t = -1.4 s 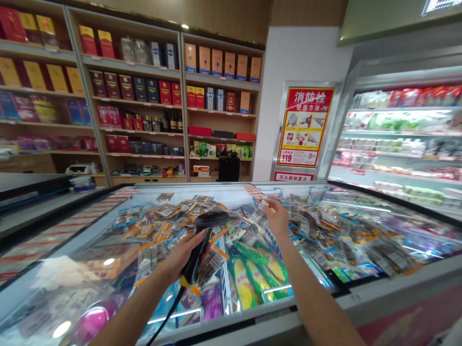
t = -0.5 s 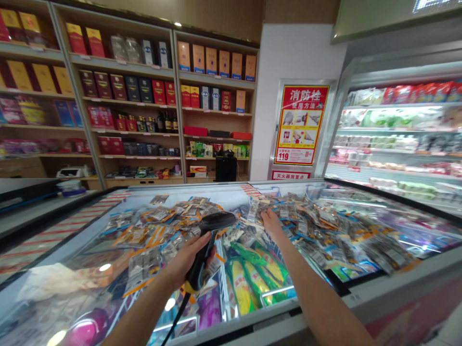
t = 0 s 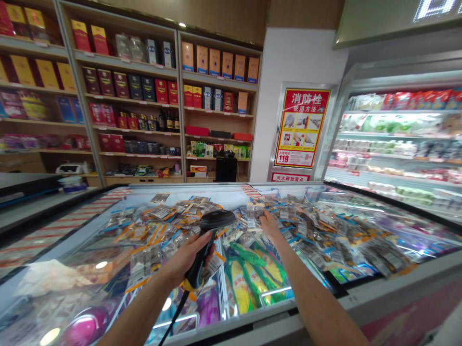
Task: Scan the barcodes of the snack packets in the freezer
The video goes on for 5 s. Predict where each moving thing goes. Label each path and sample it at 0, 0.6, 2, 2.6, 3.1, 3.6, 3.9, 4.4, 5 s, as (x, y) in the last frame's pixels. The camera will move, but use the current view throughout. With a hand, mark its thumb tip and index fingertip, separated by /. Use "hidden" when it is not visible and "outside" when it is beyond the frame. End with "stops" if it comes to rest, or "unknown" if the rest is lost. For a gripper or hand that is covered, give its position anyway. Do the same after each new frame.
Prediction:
black and yellow barcode scanner: (206, 239) (184, 234) (196, 239) (197, 239) (198, 238) (198, 237) (193, 235) (187, 233) (185, 234)
orange-edged snack packet: hidden hidden (252, 213) (254, 216) (254, 208) (254, 208) (268, 204) hidden hidden
left hand: (211, 232)/(212, 244) (194, 224)/(192, 236) (201, 230)/(203, 243) (203, 229)/(201, 245) (203, 229)/(204, 242) (204, 229)/(205, 244) (199, 226)/(201, 243) (194, 225)/(193, 236) (193, 224)/(192, 236)
right hand: (261, 217)/(255, 213) (260, 207)/(258, 211) (254, 211)/(253, 214) (258, 209)/(260, 208) (255, 215)/(261, 211) (255, 215)/(260, 210) (272, 205)/(276, 206) unknown

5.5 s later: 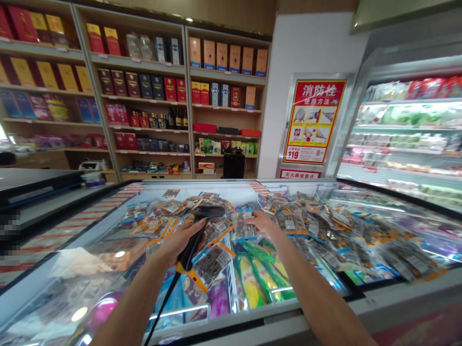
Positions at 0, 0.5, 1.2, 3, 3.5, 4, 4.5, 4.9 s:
black and yellow barcode scanner: (199, 231) (204, 232) (204, 230) (180, 239) (177, 247) (208, 219) (214, 228) (212, 228)
blue-edged snack packet: (247, 221) (255, 205) (255, 205) hidden hidden hidden hidden hidden
orange-edged snack packet: (213, 262) (213, 262) (213, 262) (213, 262) (223, 257) (260, 205) stops
left hand: (207, 220)/(204, 233) (212, 223)/(209, 237) (209, 221)/(211, 235) (187, 230)/(188, 240) (187, 236)/(189, 250) (216, 210)/(215, 225) (222, 222)/(219, 237) (219, 221)/(218, 235)
right hand: (245, 219)/(251, 219) (258, 207)/(265, 206) (258, 207)/(263, 207) (242, 226)/(249, 229) (231, 243)/(232, 237) (262, 206)/(266, 204) stops

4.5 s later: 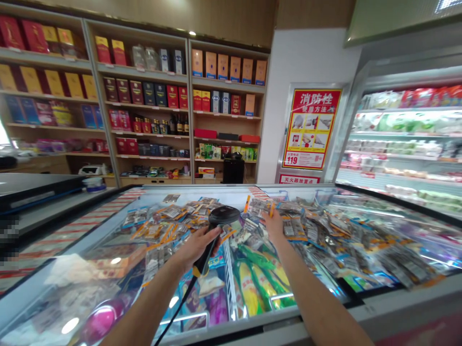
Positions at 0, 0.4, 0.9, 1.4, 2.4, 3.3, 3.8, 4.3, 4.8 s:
black and yellow barcode scanner: (214, 234) (213, 234) (208, 231) (193, 234) (188, 236) (200, 240) (201, 239) (202, 235) (189, 235)
orange-edged snack packet: hidden hidden (218, 235) (218, 235) (243, 222) (247, 216) (250, 215) (296, 211) hidden
left hand: (222, 228)/(219, 243) (220, 227)/(218, 240) (216, 224)/(215, 237) (199, 227)/(200, 241) (197, 227)/(197, 240) (207, 233)/(207, 248) (209, 232)/(208, 248) (209, 227)/(209, 241) (197, 226)/(197, 239)
right hand: (261, 212)/(264, 210) (261, 212)/(264, 209) (271, 209)/(273, 210) unknown

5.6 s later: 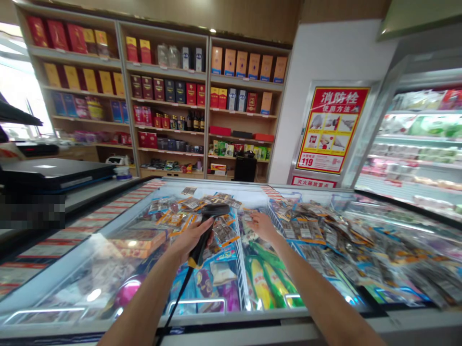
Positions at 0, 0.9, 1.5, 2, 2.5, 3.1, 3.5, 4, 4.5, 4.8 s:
black and yellow barcode scanner: (206, 228) (215, 231) (211, 229) (204, 226) (202, 228) (208, 230) (211, 231) (211, 231) (204, 227) (196, 228)
orange-edged snack packet: (248, 223) (256, 210) (267, 209) hidden hidden hidden hidden hidden hidden hidden
orange-edged snack packet: hidden hidden (228, 233) (228, 233) (228, 233) (253, 238) (261, 211) (262, 211) hidden hidden
left hand: (214, 219)/(213, 230) (222, 224)/(221, 237) (219, 222)/(218, 235) (210, 218)/(209, 228) (208, 220)/(208, 229) (214, 222)/(213, 232) (217, 224)/(216, 238) (218, 224)/(217, 237) (211, 219)/(210, 230) (203, 219)/(203, 231)
right hand: (248, 222)/(249, 225) (267, 210)/(263, 209) (276, 208)/(272, 207) (270, 211)/(269, 209) (230, 234)/(237, 237) (253, 233)/(256, 232) (266, 211)/(267, 210) (265, 211)/(267, 211) unknown

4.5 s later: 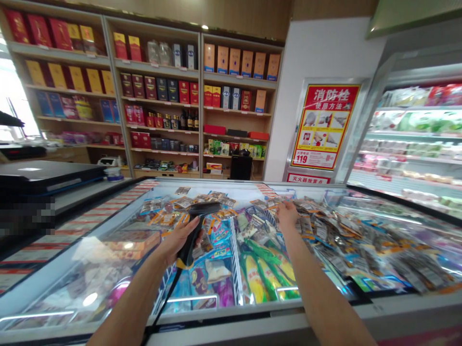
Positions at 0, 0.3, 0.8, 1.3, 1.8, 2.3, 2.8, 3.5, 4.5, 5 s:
black and yellow barcode scanner: (194, 227) (186, 228) (189, 230) (195, 231) (198, 234) (202, 234) (205, 234) (205, 234) (203, 231) (188, 228)
orange-edged snack packet: hidden hidden (222, 221) (254, 213) (249, 217) (251, 214) (253, 219) (253, 214) (270, 203) (296, 213)
left hand: (201, 219)/(201, 229) (194, 218)/(194, 230) (197, 219)/(197, 233) (202, 224)/(202, 234) (204, 226)/(204, 239) (208, 226)/(207, 237) (210, 226)/(209, 238) (211, 226)/(209, 241) (209, 223)/(208, 240) (194, 220)/(195, 230)

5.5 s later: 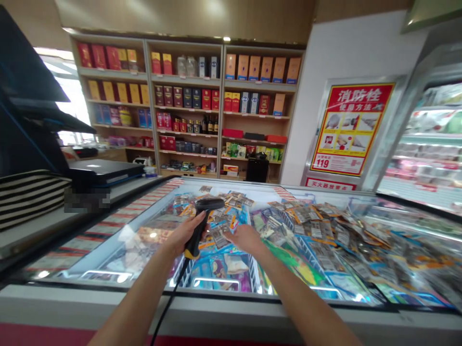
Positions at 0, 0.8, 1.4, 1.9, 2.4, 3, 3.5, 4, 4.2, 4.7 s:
black and yellow barcode scanner: (201, 220) (230, 215) (232, 220) (220, 216) (218, 213) (220, 213) (226, 222) (231, 221) (233, 213) (247, 213)
blue-edged snack packet: (220, 236) (278, 208) (273, 209) (315, 207) hidden hidden hidden hidden hidden hidden
small clear snack packet: hidden hidden hidden hidden hidden (253, 205) (264, 207) (263, 208) (264, 207) (275, 203)
left hand: (207, 213)/(208, 224) (235, 209)/(234, 221) (239, 215)/(237, 228) (228, 209)/(225, 223) (224, 206)/(224, 219) (226, 207)/(225, 221) (231, 217)/(228, 227) (236, 215)/(234, 227) (241, 209)/(236, 221) (255, 207)/(249, 218)

